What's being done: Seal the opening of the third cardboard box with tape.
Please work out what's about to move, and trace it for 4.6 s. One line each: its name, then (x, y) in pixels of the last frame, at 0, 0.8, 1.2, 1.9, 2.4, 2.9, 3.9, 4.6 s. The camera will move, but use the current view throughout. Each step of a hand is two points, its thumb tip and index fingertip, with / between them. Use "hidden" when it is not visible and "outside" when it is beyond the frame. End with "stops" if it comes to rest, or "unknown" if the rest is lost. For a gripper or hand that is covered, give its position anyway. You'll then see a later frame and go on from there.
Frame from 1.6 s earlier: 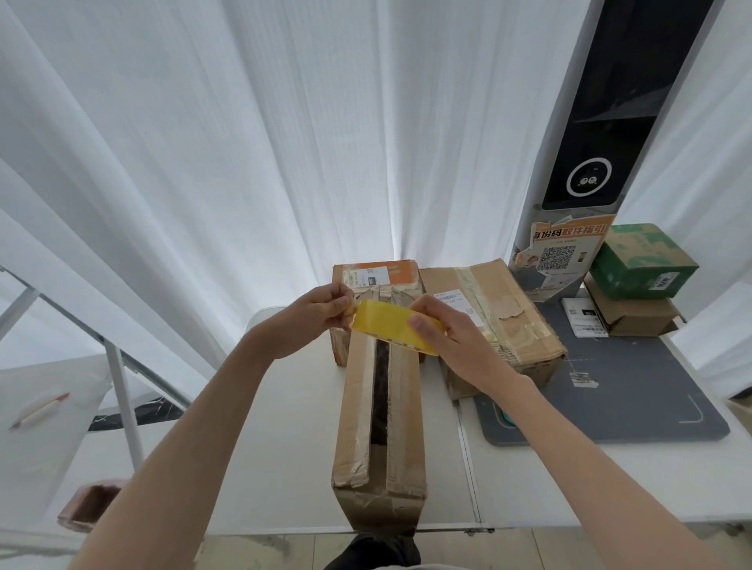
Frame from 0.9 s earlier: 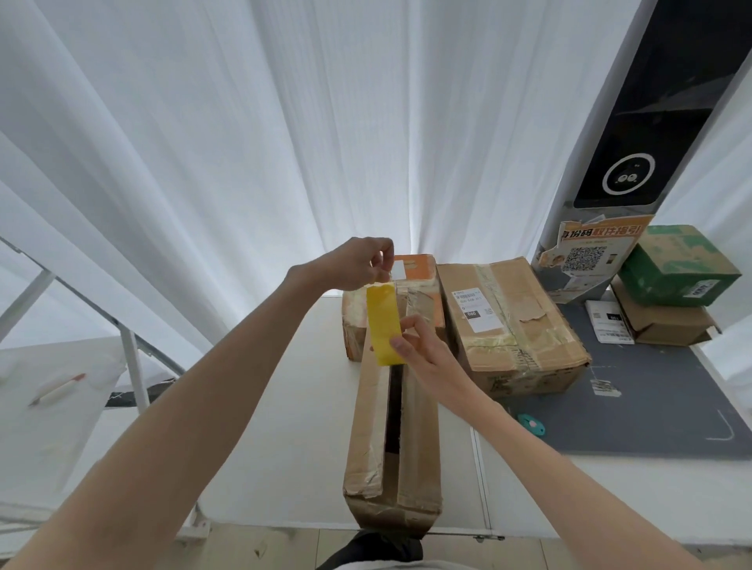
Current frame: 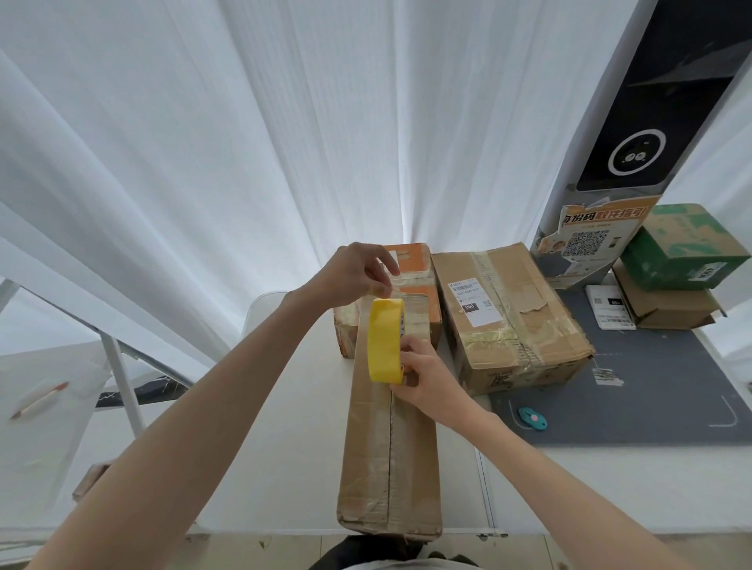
yellow tape roll: (385, 340) (381, 338) (389, 329) (395, 331) (392, 329) (393, 330) (393, 330) (399, 320)
left hand: (384, 295)/(391, 278) (382, 278)/(386, 255) (383, 250)/(384, 229) (392, 284)/(392, 274) (395, 286)/(395, 278) (397, 289)/(398, 280) (404, 289)/(399, 292) (402, 287)/(397, 297)
right hand: (388, 382)/(380, 367) (368, 370)/(377, 369) (378, 337)/(380, 352) (372, 359)/(380, 353) (375, 348)/(380, 347) (375, 349)/(379, 349) (376, 349)/(378, 351) (393, 318)/(379, 342)

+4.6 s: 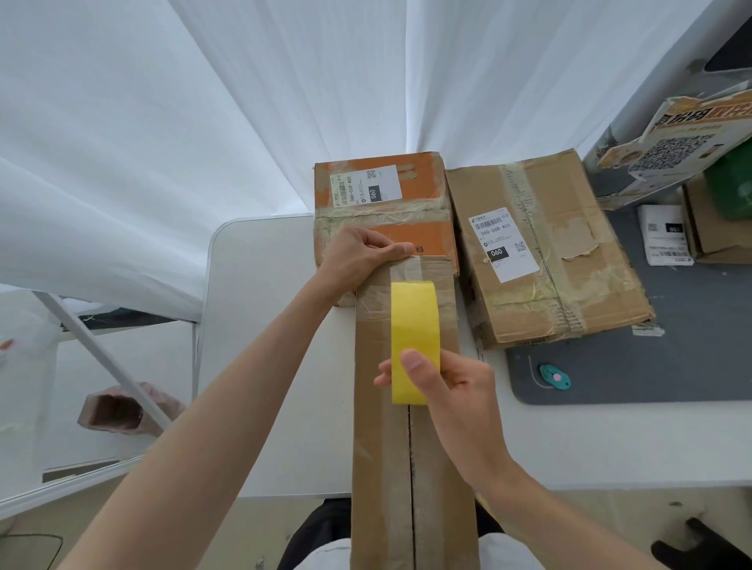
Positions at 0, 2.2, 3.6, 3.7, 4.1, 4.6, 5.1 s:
yellow tape roll: (416, 341) (420, 340) (451, 397) (452, 396) (452, 408) (445, 395) (433, 381)
long brown cardboard box: (411, 417) (450, 422) (454, 398) (455, 400) (450, 395) (447, 394) (442, 394)
left hand: (411, 246)/(402, 257) (347, 365)/(408, 274) (367, 405)/(338, 310) (368, 404)/(341, 314) (360, 397)/(352, 328) (377, 411)/(364, 336) (412, 436)/(382, 351)
right hand: (409, 350)/(384, 367) (404, 370)/(411, 346) (452, 412)/(467, 358) (453, 410)/(474, 357) (451, 429)/(488, 379) (446, 425)/(481, 374) (436, 422)/(471, 381)

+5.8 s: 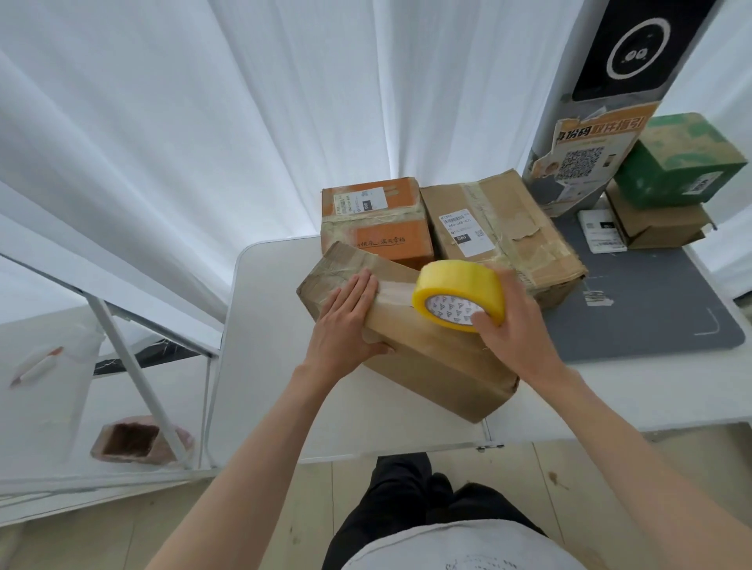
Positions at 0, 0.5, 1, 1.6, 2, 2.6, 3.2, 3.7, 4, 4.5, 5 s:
yellow tape roll: (459, 295) (482, 303) (479, 297) (469, 299) (465, 297) (451, 288) (511, 311) (494, 305) (486, 302) (497, 315) (511, 311)
left hand: (394, 349)/(369, 273) (398, 348)/(385, 277) (394, 349)/(401, 285) (405, 353)/(412, 291) (428, 359)/(423, 291) (430, 356)/(431, 296) (428, 356)/(439, 294) (434, 360)/(455, 310) (432, 370)/(456, 317) (438, 362)/(462, 315) (429, 360)/(467, 313)
right hand: (476, 306)/(481, 267) (487, 317)/(508, 298) (486, 312)/(511, 295) (474, 317)/(500, 301) (472, 317)/(500, 299) (466, 299)/(487, 285) (523, 321)/(548, 307) (503, 318)/(534, 307) (500, 318)/(527, 298) (511, 331)/(533, 320) (516, 328)/(543, 315)

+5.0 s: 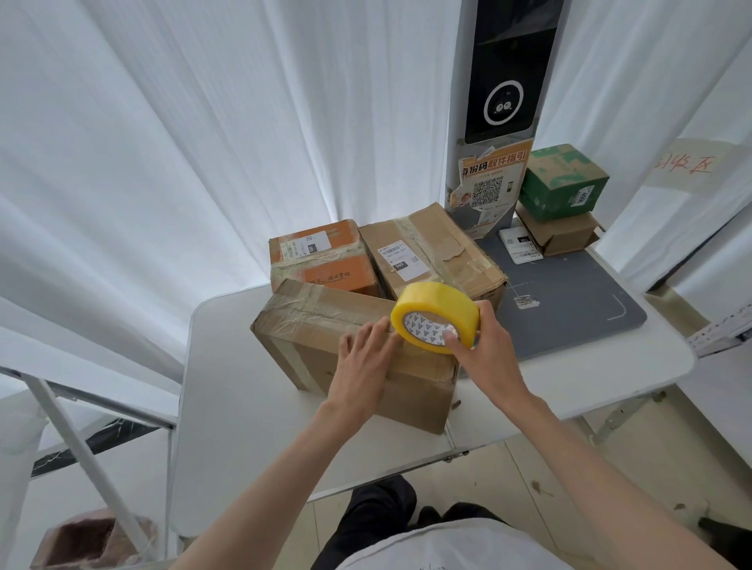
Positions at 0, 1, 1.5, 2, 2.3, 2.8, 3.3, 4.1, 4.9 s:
yellow tape roll: (435, 316) (457, 330) (451, 328) (513, 346) (516, 354) (504, 362) (411, 328) (399, 325) (399, 315)
long brown cardboard box: (357, 355) (355, 358) (355, 356) (356, 354) (357, 352) (360, 349) (275, 357) (268, 347) (267, 344)
small teal cutter: (476, 351) (476, 351) (476, 351) (476, 351) (476, 351) (476, 351) (476, 351) (476, 351) (459, 361)
left hand: (378, 375)/(403, 326) (370, 379)/(403, 328) (403, 381)/(413, 327) (401, 385)/(417, 330) (399, 387)/(426, 334) (399, 387)/(409, 319) (323, 385)/(328, 324) (375, 358)/(341, 302) (376, 356)/(342, 302)
right hand: (441, 330)/(461, 315) (473, 333)/(483, 314) (456, 333)/(469, 319) (520, 349)/(531, 328) (520, 358)/(531, 338) (499, 373)/(512, 353) (415, 338)/(424, 321) (396, 352)/(397, 343) (469, 369)/(468, 356)

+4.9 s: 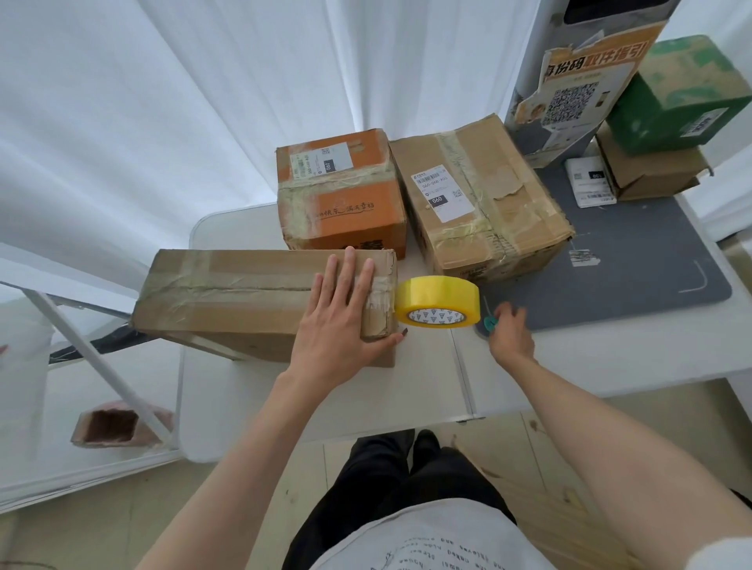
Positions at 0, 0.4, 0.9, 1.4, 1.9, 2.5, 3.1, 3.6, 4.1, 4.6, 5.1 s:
yellow tape roll: (437, 302) (437, 302) (437, 302) (445, 288) (449, 280) (447, 282) (450, 277) (451, 271) (475, 277) (481, 286) (478, 303)
small teal cutter: (491, 322) (490, 322) (524, 247) (451, 275) (422, 275) (431, 321) (500, 321) stops
left hand: (402, 330)/(365, 256) (403, 328)/(366, 257) (418, 274)/(395, 237) (457, 263)/(443, 279) (461, 269)/(438, 276) (466, 263)/(448, 277) (465, 260)/(450, 276) (470, 267)/(450, 279) (468, 277)/(467, 216) (474, 283)/(462, 244) (448, 263)/(452, 263)
right hand: (502, 333)/(503, 317) (494, 329)/(503, 318) (521, 254)/(516, 242) (446, 274)/(441, 279) (415, 274)/(429, 268) (423, 319)/(435, 315) (502, 323)/(506, 322) (496, 299)/(493, 258) (457, 317)/(483, 309) (450, 324)/(486, 319) (440, 336)/(482, 329)

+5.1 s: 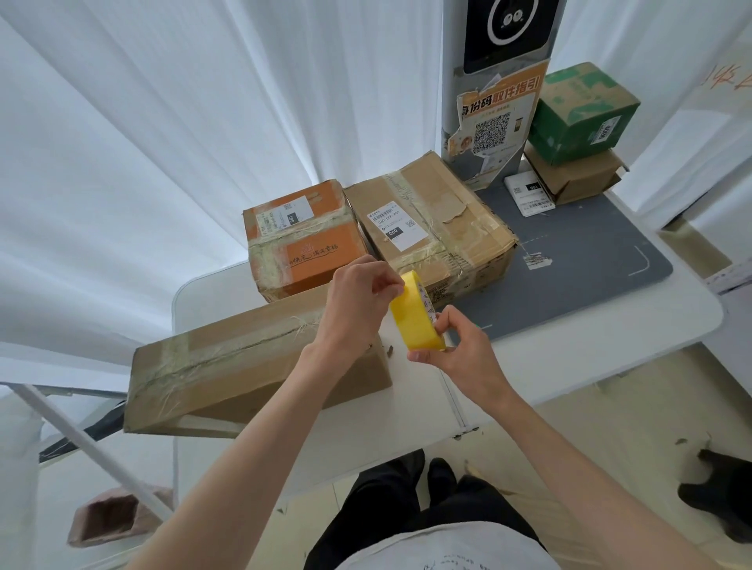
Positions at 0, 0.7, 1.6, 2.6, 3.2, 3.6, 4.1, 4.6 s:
yellow tape roll: (417, 314) (433, 307) (512, 316) (517, 352) stops
left hand: (398, 285)/(401, 284) (407, 291)/(412, 298) (442, 269)/(424, 268) (334, 281)/(343, 277) (336, 283)/(343, 277) (371, 301)/(349, 281) stops
right hand: (404, 352)/(440, 339) (417, 326)/(430, 318) (490, 334)/(503, 331) (360, 289)/(366, 305) (367, 310)/(364, 312) (364, 311)/(360, 317) (364, 320)/(370, 331) (365, 329)/(364, 326)

